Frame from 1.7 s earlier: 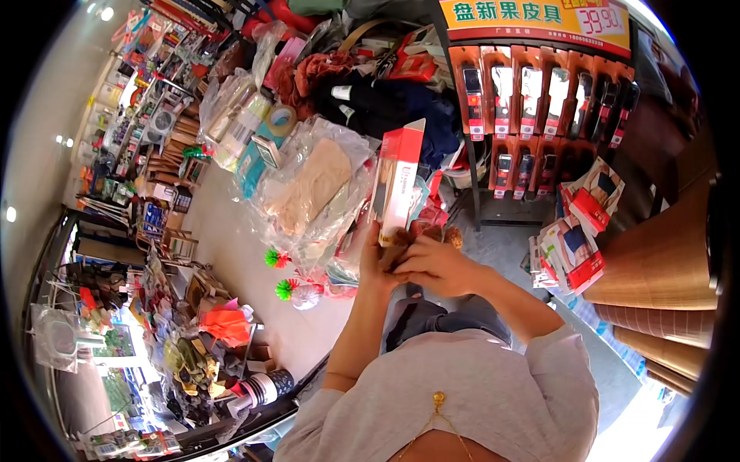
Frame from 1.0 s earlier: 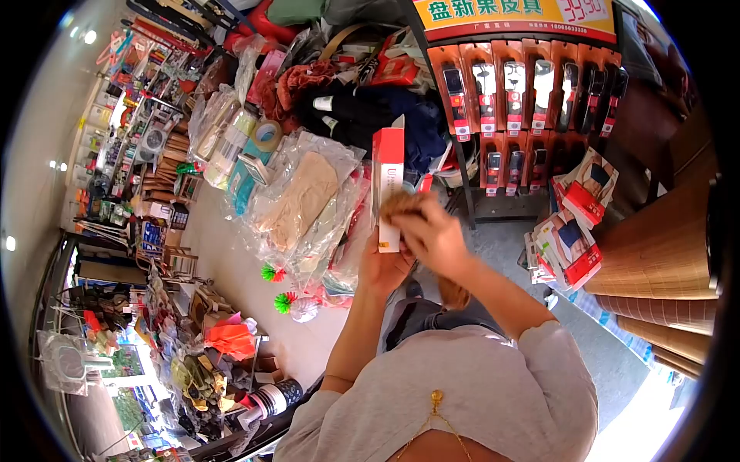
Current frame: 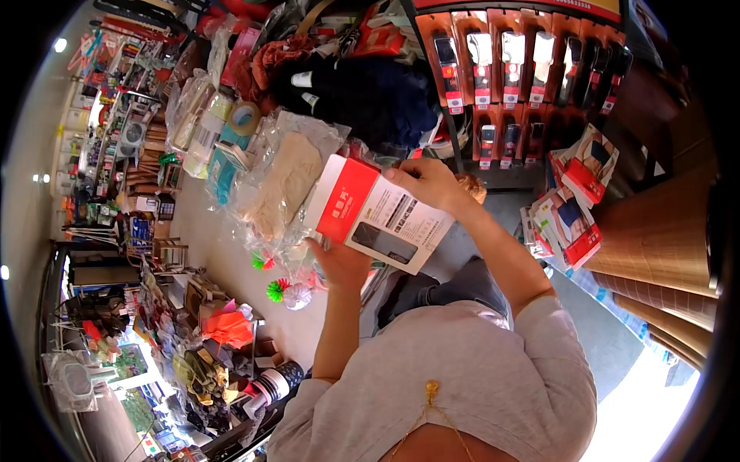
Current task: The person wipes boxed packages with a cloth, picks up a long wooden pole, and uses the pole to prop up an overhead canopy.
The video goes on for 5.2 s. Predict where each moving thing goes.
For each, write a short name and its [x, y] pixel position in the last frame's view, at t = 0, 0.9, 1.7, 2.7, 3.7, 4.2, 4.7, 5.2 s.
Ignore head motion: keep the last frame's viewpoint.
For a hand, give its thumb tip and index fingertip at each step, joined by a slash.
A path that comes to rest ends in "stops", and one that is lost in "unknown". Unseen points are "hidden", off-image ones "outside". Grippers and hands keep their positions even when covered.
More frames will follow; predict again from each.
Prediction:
red and white underwear box: [379, 216] [341, 207] [275, 190] stops
brown cloth: [466, 188] [441, 213] [487, 183] [476, 152] [520, 123] [435, 122] [384, 109] [360, 124]
green and white underwear box: hidden hidden [315, 2] [342, 4] [421, 117] [415, 165] [396, 162] [417, 136]
left hand: [315, 231]/[348, 207] [298, 225]/[300, 210] [293, 72]/[284, 69] [332, 10]/[341, 12] [414, 178]/[404, 152] [406, 218]/[399, 177] [393, 206]/[384, 167] [401, 184]/[386, 164]
right hand: [388, 171]/[395, 183] [437, 192]/[438, 182] [490, 168]/[489, 171] [481, 150]/[482, 152] [540, 154]/[525, 135] [433, 85]/[425, 65] [389, 123]/[382, 90] [388, 147]/[383, 124]

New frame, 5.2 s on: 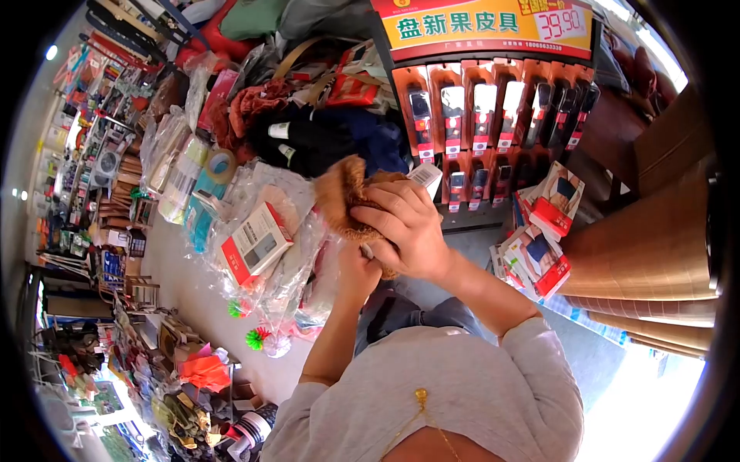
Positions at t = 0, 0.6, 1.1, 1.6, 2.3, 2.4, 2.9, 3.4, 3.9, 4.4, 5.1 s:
brown cloth: [349, 202] [381, 190] [410, 145] [426, 178] [393, 191] [391, 206] [437, 192] [434, 181] [434, 218] [441, 226] [426, 193]
green and white underwear box: [399, 208] [403, 226] [395, 231] [387, 207] [372, 156] [368, 159] [377, 193] [419, 219] [405, 212] [410, 216] [406, 252]
left hand: [382, 246]/[367, 228] [387, 248]/[374, 239] [370, 231]/[364, 214] [355, 202]/[365, 191] [348, 179]/[346, 164] [340, 180]/[343, 165] [346, 198]/[371, 189] [398, 232]/[424, 245] [367, 214]/[375, 200] [382, 222]/[384, 215] [400, 241]/[388, 222]
right hand: [375, 224]/[371, 203] [400, 230]/[391, 206] [426, 169]/[407, 152] [437, 201]/[426, 179] [384, 237]/[375, 220] [382, 252]/[376, 233] [452, 182]/[437, 173] [428, 192]/[429, 169] [437, 186]/[439, 172] [442, 198]/[440, 183] [428, 208]/[434, 197]

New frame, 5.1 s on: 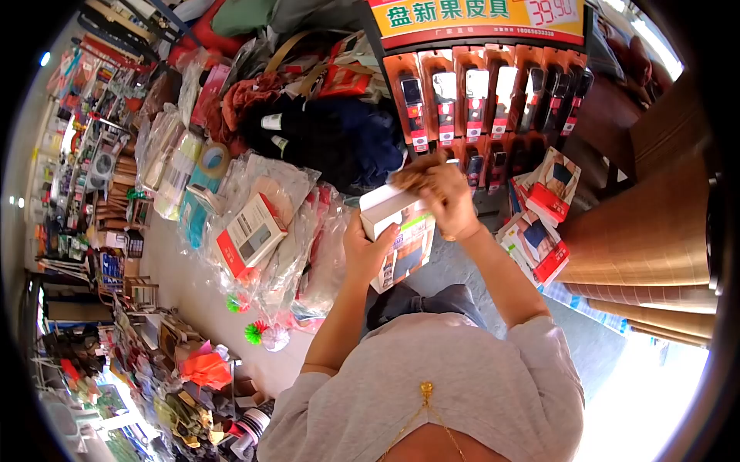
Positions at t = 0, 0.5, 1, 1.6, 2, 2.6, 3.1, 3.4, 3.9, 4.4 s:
brown cloth: [419, 176] [413, 182] [381, 206] [423, 162] [395, 232] [390, 217] [413, 149] [379, 207] [373, 144] [417, 219]
green and white underwear box: [399, 234] [396, 239] [400, 223] [378, 230] [331, 191] [325, 172] [358, 185] [360, 223] [375, 224] [349, 181]
left hand: [394, 225]/[381, 207] [395, 229]/[381, 212] [399, 239]/[394, 216] [361, 219]/[352, 203] [285, 193]/[284, 177] [269, 191]/[283, 168] [309, 193]/[320, 175] [325, 197]/[349, 178] [329, 198]/[353, 184] [294, 182]/[298, 174]
right hand: [421, 190]/[426, 180] [416, 203]/[417, 188] [378, 254]/[364, 235] [426, 186]/[425, 171] [398, 259]/[393, 242] [387, 252]/[381, 231] [426, 159]/[421, 130] [399, 226]/[367, 193] [392, 174]/[378, 159] [436, 185]/[407, 172]

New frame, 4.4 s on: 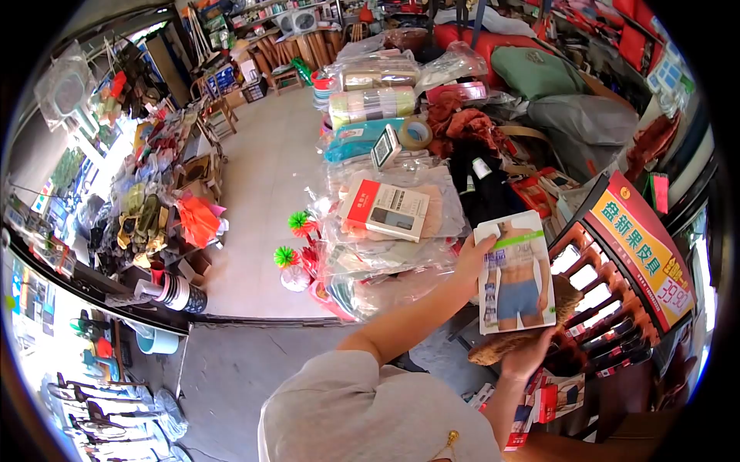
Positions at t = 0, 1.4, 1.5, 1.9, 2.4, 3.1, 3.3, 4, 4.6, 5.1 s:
brown cloth: [520, 335] [475, 336] [471, 336] [499, 367] [531, 379] [536, 336] [538, 321] [518, 347] [507, 327] [464, 247]
green and white underwear box: [513, 274] [473, 235] [446, 214] [394, 200] stops
left hand: [494, 237]/[495, 233] [448, 235]/[453, 242] [421, 218]/[427, 221] [386, 212]/[380, 211] [460, 203]/[443, 186] [516, 149]/[509, 152] [519, 148]/[506, 151] [479, 280]/[488, 257] [465, 296]/[474, 285] [459, 272]/[462, 258]
right hand: [554, 330]/[543, 306] [475, 343]/[481, 328] [472, 347]/[476, 333] [507, 369]/[509, 360] [541, 376]/[536, 373] [539, 339]/[537, 341] [541, 323]/[539, 325] [518, 358]/[520, 351] [508, 337]/[510, 329] [468, 251]/[468, 244]

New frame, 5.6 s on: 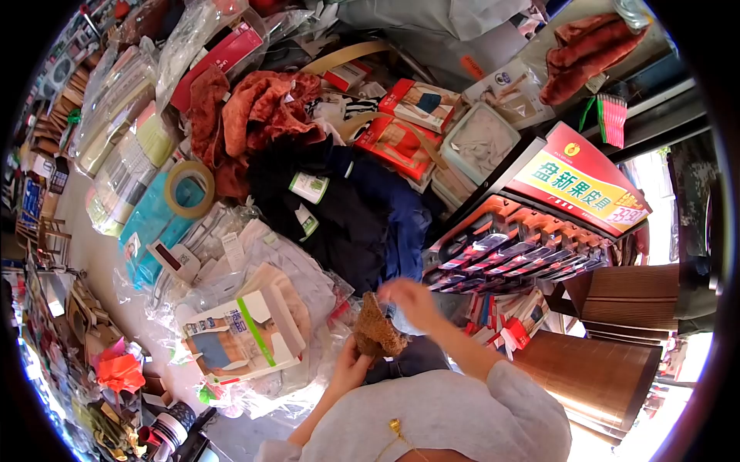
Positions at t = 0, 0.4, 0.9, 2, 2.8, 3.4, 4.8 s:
brown cloth: [375, 329] [358, 323] [352, 318] [351, 320] [346, 314] [348, 319] [349, 322]
red and white box with blue briefs picture: [421, 105] [421, 105] [421, 105] [421, 105] [414, 90] [423, 44] [390, 128]
white box with dark briefs picture: hidden hidden hidden hidden hidden [414, 60] [383, 150]
left hand: [372, 352]/[370, 335] [358, 342]/[358, 329] [345, 333]/[344, 321] [344, 331]/[342, 317] [340, 328]/[340, 315] [341, 331]/[341, 316] [339, 337]/[339, 321]
right hand: [389, 295]/[382, 290] [414, 162]/[417, 177] [407, 161]/[418, 153] [397, 181]/[397, 163] [433, 86]/[426, 100] [465, 57]/[458, 64] [411, 146]/[408, 154]

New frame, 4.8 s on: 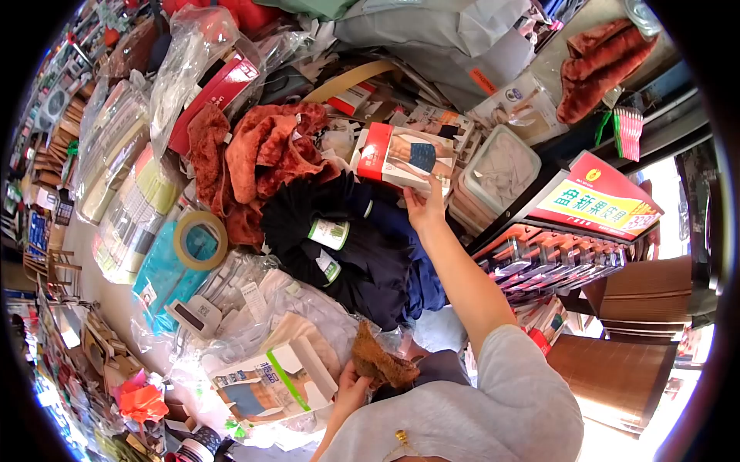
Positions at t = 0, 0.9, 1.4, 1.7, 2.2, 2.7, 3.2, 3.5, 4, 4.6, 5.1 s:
brown cloth: [378, 359] [444, 319] [506, 334] [527, 338] [526, 349] [504, 347] [511, 401] [524, 386] [489, 393] [469, 381] [477, 401]
red and white box with blue briefs picture: [405, 158] [422, 166] [422, 166] [425, 165] [429, 226] [500, 359] [518, 392] [519, 416] [477, 440] [455, 438] [443, 413]
white box with dark briefs picture: [399, 181] hidden hidden hidden [424, 173] stops
left hand: [369, 374]/[368, 358] [448, 347]/[446, 336] [473, 261]/[463, 248] [421, 178]/[414, 183] [436, 249]/[405, 235] [492, 374]/[483, 345] [498, 406]/[495, 383] [503, 422]/[499, 408] [458, 440]/[454, 427] [433, 439]/[425, 426] [411, 421]/[410, 412]
right hand: [428, 176]/[424, 182] [457, 328]/[456, 312] [521, 331]/[517, 320] [537, 345]/[531, 334] [538, 357]/[536, 341] [502, 370]/[505, 336] [508, 412]/[509, 402] [537, 365]/[529, 354] [499, 386]/[492, 376] [479, 380]/[473, 367] [477, 406]/[477, 385]

